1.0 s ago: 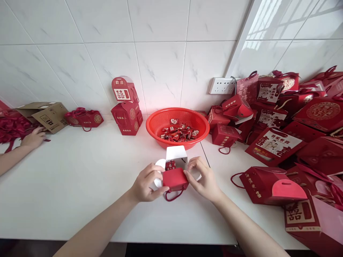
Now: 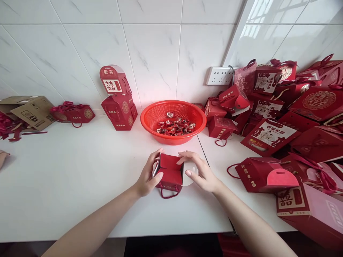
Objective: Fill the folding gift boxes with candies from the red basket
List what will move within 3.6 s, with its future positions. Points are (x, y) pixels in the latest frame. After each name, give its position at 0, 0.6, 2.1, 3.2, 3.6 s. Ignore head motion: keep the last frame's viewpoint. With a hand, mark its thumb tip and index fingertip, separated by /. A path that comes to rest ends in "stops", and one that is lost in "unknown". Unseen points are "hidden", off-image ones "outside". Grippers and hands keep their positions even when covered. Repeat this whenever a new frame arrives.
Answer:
dark red gift box with cord handle: (170, 173) (170, 175) (94, 73) (109, 92) (107, 91)
left hand: (163, 172)/(162, 150) (168, 180)/(171, 156) (102, 78)/(90, 63) (122, 102)/(95, 96) (119, 102)/(96, 98)
right hand: (186, 172)/(180, 155) (180, 165)/(175, 155) (173, 172)/(167, 166) (172, 174)/(166, 171) (172, 175)/(166, 171)

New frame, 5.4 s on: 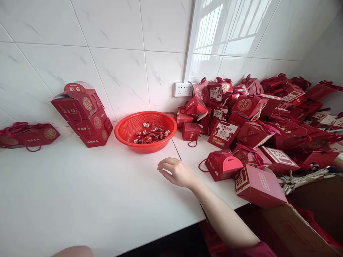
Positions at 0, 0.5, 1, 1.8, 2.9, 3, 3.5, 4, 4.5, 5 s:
pinkish red gift box with slotted flaps: (259, 186) (259, 186) (231, 171) (196, 156) (142, 170) (141, 169) (143, 174) (149, 172) (147, 176) (146, 174)
red gift box with bright rounded flaps: (223, 165) (223, 165) (208, 158) (184, 141) (176, 143) stops
right hand: (162, 171)/(158, 172) (189, 165)/(187, 161) (220, 169)/(233, 160) (201, 158)/(193, 145) (163, 171)/(153, 175) (163, 170)/(153, 174) (166, 168)/(159, 170) (159, 162)/(165, 168) (154, 173)/(160, 180) (159, 172)/(148, 159)

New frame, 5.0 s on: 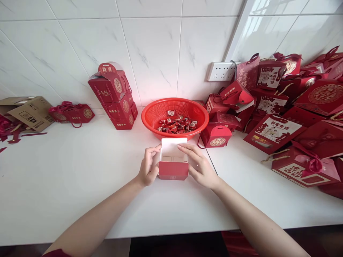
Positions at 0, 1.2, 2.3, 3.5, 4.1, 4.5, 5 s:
pinkish red gift box with slotted flaps: (174, 163) (182, 172) (175, 166) stops
dark red candy with round emblem: hidden hidden hidden hidden hidden (180, 115) (174, 168)
left hand: (159, 164)/(159, 152) (169, 169)/(176, 157) (172, 181)/(163, 140) (171, 180)/(169, 149) stops
right hand: (187, 164)/(178, 148) (185, 164)/(184, 158) (180, 159)/(176, 155) (179, 136)/(175, 128) (172, 123)/(173, 121) (175, 118)/(178, 112) (187, 165)/(183, 158)

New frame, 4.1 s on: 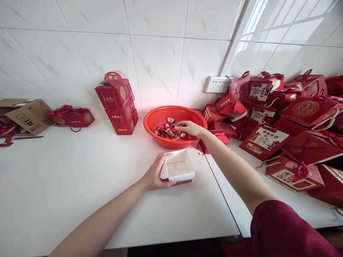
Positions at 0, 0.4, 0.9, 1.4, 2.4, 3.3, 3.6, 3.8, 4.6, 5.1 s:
pinkish red gift box with slotted flaps: (180, 168) (179, 168) (180, 169) (183, 175) (179, 164) (180, 164) (180, 164) (180, 164) (181, 164) (181, 167)
dark red candy with round emblem: hidden (181, 122) (177, 174) stops
orange-red wrapped candy: hidden hidden hidden hidden hidden hidden hidden hidden (166, 123) (179, 168)
left hand: (174, 184)/(173, 154) (174, 185)/(173, 155) (176, 184)/(174, 153) (176, 195)/(176, 160) (165, 122)/(162, 121) (164, 126)/(162, 125) (164, 128)/(161, 128) (165, 127)/(163, 126) (171, 124)/(169, 122) (184, 146)/(185, 154)
right hand: (174, 129)/(175, 128) (178, 125)/(180, 119) (191, 169)/(187, 163) (189, 187)/(185, 162) (185, 183)/(182, 155) stops

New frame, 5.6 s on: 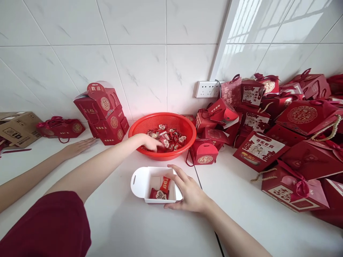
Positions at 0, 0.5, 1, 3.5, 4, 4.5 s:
left hand: (157, 150)/(165, 147) (157, 139)/(158, 136) (152, 145)/(154, 141) unknown
right hand: (166, 210)/(165, 174) (166, 209)/(165, 174) (166, 208)/(165, 173) (167, 213)/(165, 175) (174, 190)/(167, 178) (158, 182)/(160, 184)

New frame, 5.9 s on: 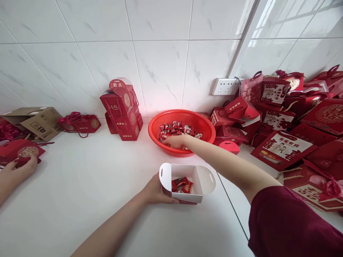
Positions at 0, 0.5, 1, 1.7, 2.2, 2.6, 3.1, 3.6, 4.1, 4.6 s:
pinkish red gift box with slotted flaps: (186, 184) (182, 182) (181, 179) (179, 175) (180, 175) (182, 181) (184, 183) stops
red wrapped candy: hidden hidden hidden (178, 133) (193, 146) (183, 182) (183, 182) (183, 182) hidden hidden
left hand: (176, 204)/(177, 172) (171, 199)/(167, 164) (170, 195)/(165, 164) (171, 195)/(163, 160) (175, 197)/(173, 165) (168, 188)/(176, 164) (166, 190)/(164, 157) (168, 192)/(176, 173) (175, 176)/(177, 163) (190, 204)/(185, 171)
right hand: (171, 149)/(168, 148) (172, 148)/(166, 143) (178, 144)/(174, 142) (182, 132)/(178, 133) (194, 139)/(190, 137) (210, 153)/(204, 152) (197, 207)/(202, 153) (196, 201)/(195, 165) (197, 179)/(191, 166) (190, 175)/(187, 167)

